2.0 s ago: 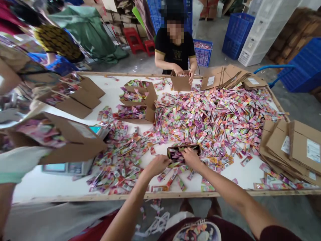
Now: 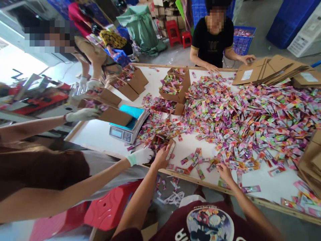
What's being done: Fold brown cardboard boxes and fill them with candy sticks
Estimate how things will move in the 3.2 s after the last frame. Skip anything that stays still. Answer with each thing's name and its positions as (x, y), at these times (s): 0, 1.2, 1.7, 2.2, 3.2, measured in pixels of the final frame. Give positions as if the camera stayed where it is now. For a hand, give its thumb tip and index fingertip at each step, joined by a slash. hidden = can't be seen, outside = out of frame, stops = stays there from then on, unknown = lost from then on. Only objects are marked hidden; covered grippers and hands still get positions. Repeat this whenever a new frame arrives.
brown cardboard box with white label: (161, 147) (115, 107) stops
brown cardboard box with white label: hidden hidden (259, 175) (212, 164) (219, 162)
left hand: (170, 147)/(170, 146) outside (213, 144)/(209, 142) unknown

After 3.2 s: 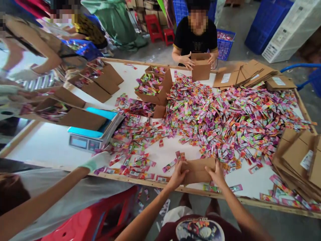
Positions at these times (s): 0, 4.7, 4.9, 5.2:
brown cardboard box with white label: (199, 171) (139, 165) (135, 168) (134, 170)
left hand: (187, 169)/(187, 164) (127, 189)/(130, 184) (121, 179)/(107, 173) (139, 158)/(139, 155)
right hand: (206, 165)/(213, 158) (215, 160)/(213, 159) (208, 165)/(207, 162) (221, 167)/(218, 164)

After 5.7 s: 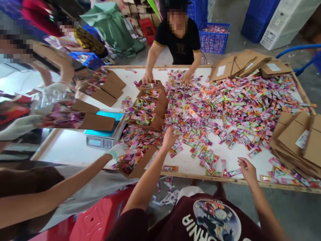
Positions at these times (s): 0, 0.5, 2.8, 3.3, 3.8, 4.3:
brown cardboard box with white label: (313, 142) (313, 142) (228, 159) (197, 158) (197, 154) (202, 151)
left hand: (178, 135)/(176, 129) (196, 153)/(195, 150) (201, 145)/(194, 142) (192, 154)/(188, 144) (188, 157)/(188, 155) (200, 159)/(200, 147)
right hand: (240, 161)/(237, 159) (255, 176)/(253, 176) (247, 152)/(247, 144) (209, 169)/(207, 162) (207, 152)/(213, 145) (211, 144)/(215, 142)

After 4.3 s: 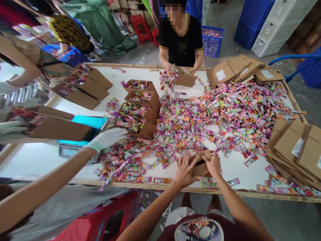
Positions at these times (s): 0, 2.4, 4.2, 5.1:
brown cardboard box with white label: (199, 164) (182, 154) (189, 155) (188, 153)
left hand: (196, 171)/(196, 157) (170, 150)/(166, 142) (187, 153)/(186, 153) (171, 157)/(174, 159)

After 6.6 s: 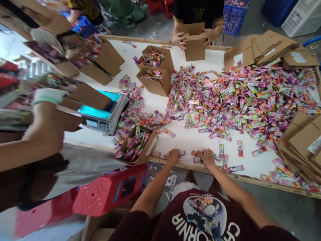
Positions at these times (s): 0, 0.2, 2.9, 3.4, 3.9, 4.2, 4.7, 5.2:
brown cardboard box with white label: (308, 142) (308, 142) (308, 142) (308, 145) (307, 149) (284, 156) (214, 150) (200, 150)
left hand: (179, 156)/(180, 154) (181, 150)/(182, 149) (265, 162)/(265, 154) (270, 156)/(272, 147) unknown
right hand: (202, 159)/(199, 153) (208, 153)/(204, 150) unknown

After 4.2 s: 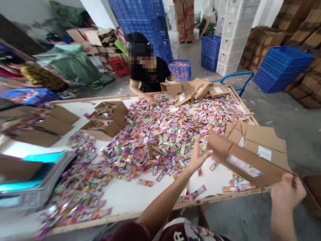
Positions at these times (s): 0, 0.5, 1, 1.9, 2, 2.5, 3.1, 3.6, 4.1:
brown cardboard box with white label: (246, 163) (186, 181) (174, 187) (181, 197) (181, 198) (129, 224) (148, 204) (159, 193) (162, 173)
bunch of colorful candy sticks: hidden hidden hidden hidden hidden hidden (151, 162) (134, 160) (129, 171)
left hand: (215, 154)/(208, 141) (146, 176)/(145, 174) unknown
right hand: (281, 170)/(279, 173) (183, 176)/(186, 169) (157, 201)/(158, 183) (168, 184)/(176, 175) (168, 184)/(176, 174) (157, 144)/(164, 135) (167, 159)/(170, 156) (135, 170)/(136, 168) (142, 182)/(139, 178)

